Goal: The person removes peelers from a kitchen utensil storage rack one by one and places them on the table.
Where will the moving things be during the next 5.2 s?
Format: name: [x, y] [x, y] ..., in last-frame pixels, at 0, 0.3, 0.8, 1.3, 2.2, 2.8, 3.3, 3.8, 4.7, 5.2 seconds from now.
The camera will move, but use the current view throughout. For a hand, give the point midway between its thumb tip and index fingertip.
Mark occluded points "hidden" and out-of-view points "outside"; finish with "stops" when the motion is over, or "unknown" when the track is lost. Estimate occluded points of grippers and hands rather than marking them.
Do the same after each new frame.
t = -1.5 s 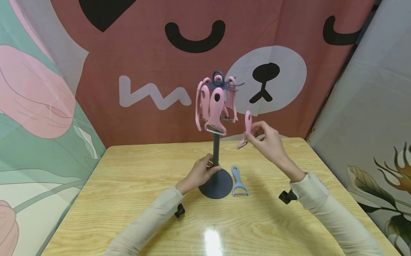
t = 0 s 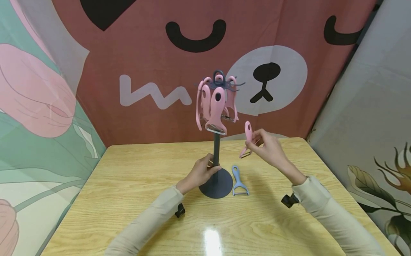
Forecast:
pink peeler: [248, 140] [249, 142] [248, 145] [249, 147] [250, 151] [251, 155] [253, 160] [253, 163] [253, 172] [255, 176]
right hand: [251, 141] [252, 143] [252, 147] [252, 148] [253, 153] [254, 155] [255, 159] [255, 163] [255, 172] [256, 175]

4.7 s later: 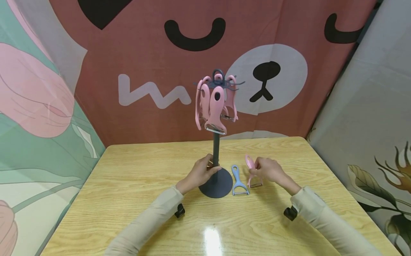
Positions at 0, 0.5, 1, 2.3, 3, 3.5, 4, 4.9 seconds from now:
pink peeler: [253, 172] [254, 176] [254, 179] stops
right hand: [255, 172] [256, 175] [256, 177] [257, 179] [256, 175] [255, 165] [254, 157] [251, 144]

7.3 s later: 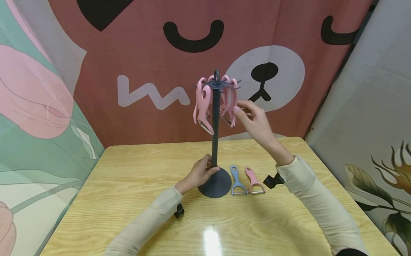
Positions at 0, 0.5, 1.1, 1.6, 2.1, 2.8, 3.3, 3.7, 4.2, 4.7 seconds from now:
pink peeler: [234, 104] [233, 104] [234, 104] [236, 101] [239, 100] [242, 103] [242, 106] [244, 110] [246, 116] [246, 120]
right hand: [236, 107] [236, 109] [235, 107] [237, 105] [240, 104] [242, 107] [242, 109] [244, 113] [246, 119] [246, 124]

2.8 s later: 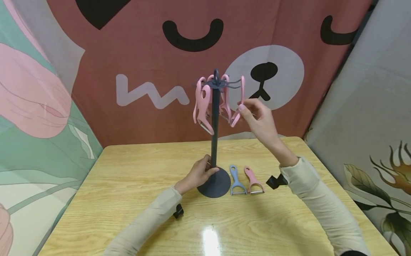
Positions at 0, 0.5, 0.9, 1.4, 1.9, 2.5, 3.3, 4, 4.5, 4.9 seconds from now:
pink peeler: [241, 103] [241, 105] [244, 110] [246, 115] [246, 120] [245, 126] [248, 131] [251, 135] [255, 143] [256, 153]
right hand: [242, 107] [242, 109] [244, 112] [246, 118] [246, 124] [247, 130] [250, 134] [253, 139] [257, 147] [258, 156]

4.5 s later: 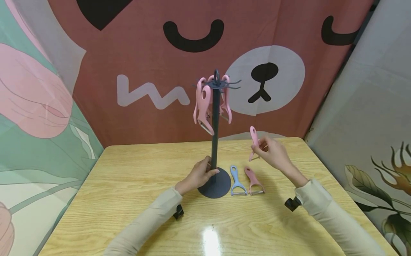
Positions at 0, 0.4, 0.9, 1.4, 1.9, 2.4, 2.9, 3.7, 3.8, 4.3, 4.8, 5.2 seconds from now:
pink peeler: [255, 144] [256, 153] [261, 162] [265, 166] [267, 170] [269, 174] [270, 177] stops
right hand: [257, 148] [258, 156] [263, 164] [267, 168] [269, 171] [270, 175] [271, 178] [270, 177] [270, 176] [270, 171] [264, 165] [260, 160]

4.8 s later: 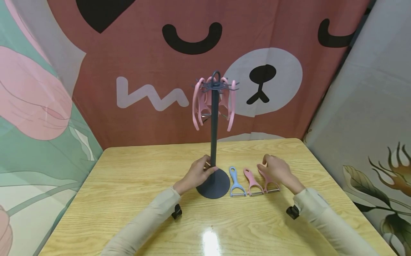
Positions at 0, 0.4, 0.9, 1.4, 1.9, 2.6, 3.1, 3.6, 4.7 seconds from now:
right hand: [262, 166] [259, 161] [253, 152] [252, 147] [250, 143] [248, 134] [247, 126] [241, 119] [233, 116]

